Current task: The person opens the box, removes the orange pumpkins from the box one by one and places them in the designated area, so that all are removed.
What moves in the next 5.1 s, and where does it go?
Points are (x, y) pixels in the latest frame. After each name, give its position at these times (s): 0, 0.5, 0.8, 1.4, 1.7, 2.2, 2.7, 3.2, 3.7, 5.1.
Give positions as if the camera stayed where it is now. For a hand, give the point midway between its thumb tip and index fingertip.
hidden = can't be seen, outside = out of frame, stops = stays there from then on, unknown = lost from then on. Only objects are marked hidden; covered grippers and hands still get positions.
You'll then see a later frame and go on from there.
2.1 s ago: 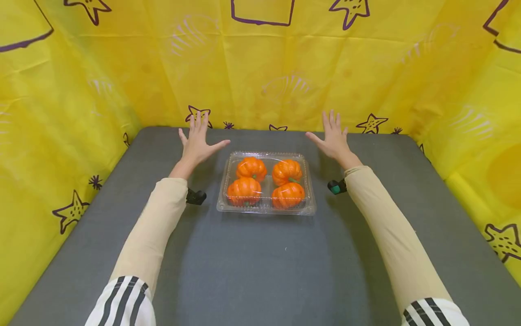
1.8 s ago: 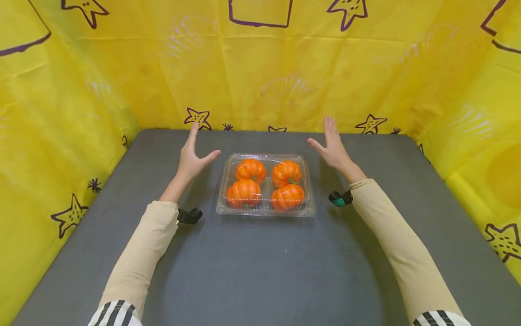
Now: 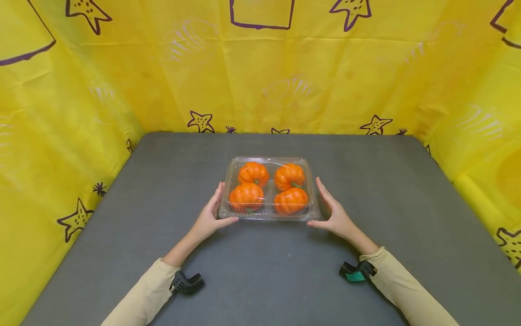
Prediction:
right hand: (310, 204) (310, 206) (309, 207) (309, 208) (309, 207) (309, 206) (311, 203) (316, 184) (313, 156) (304, 153)

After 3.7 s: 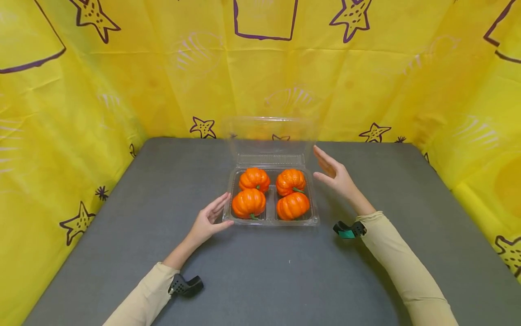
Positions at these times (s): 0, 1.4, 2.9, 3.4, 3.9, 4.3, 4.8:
right hand: (313, 161) (304, 158) (310, 142) (305, 168) (300, 197) (299, 204) (296, 210)

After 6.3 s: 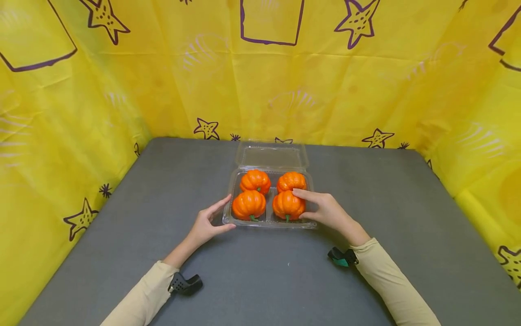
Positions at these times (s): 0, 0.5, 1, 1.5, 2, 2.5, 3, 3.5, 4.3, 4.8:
small orange pumpkin: (289, 206) (290, 206) (293, 202) (293, 203) (294, 206) (299, 206) (301, 204) (307, 201) (314, 197) (323, 190)
right hand: (294, 208) (295, 210) (298, 201) (298, 205) (299, 206) (302, 209) (305, 204) (311, 201) (321, 197) (330, 191)

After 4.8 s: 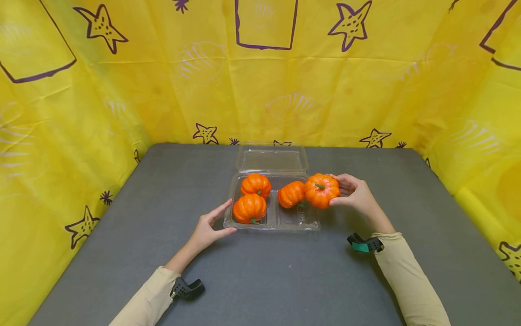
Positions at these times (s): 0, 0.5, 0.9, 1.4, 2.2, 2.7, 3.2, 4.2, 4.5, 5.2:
small orange pumpkin: (322, 191) (329, 186) (330, 188) (330, 192) stops
right hand: (328, 191) (335, 186) (338, 187) (337, 192) (338, 194) (336, 194) (343, 182) (313, 180) (298, 186) (291, 197)

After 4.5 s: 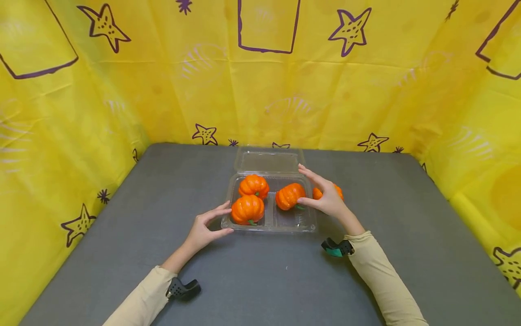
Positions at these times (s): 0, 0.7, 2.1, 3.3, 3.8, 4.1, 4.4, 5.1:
small orange pumpkin: (291, 197) (290, 197) (288, 194) (302, 189) (316, 188) (321, 187) (329, 187) (352, 181)
right hand: (296, 187) (289, 198) (293, 196) (307, 191) (321, 182) (327, 186) (336, 184) (362, 181)

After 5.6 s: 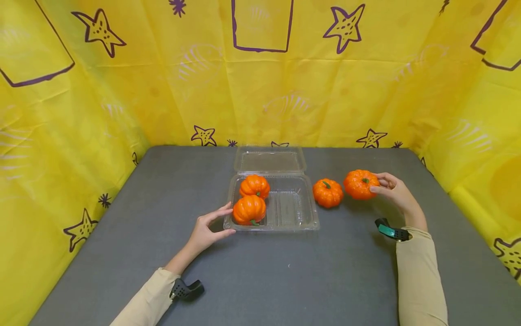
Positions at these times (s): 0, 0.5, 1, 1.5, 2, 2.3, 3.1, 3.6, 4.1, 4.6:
right hand: (370, 184) (372, 192) (372, 193) (373, 190) (377, 184) (383, 174) (378, 153) (349, 163) (305, 180) (263, 187)

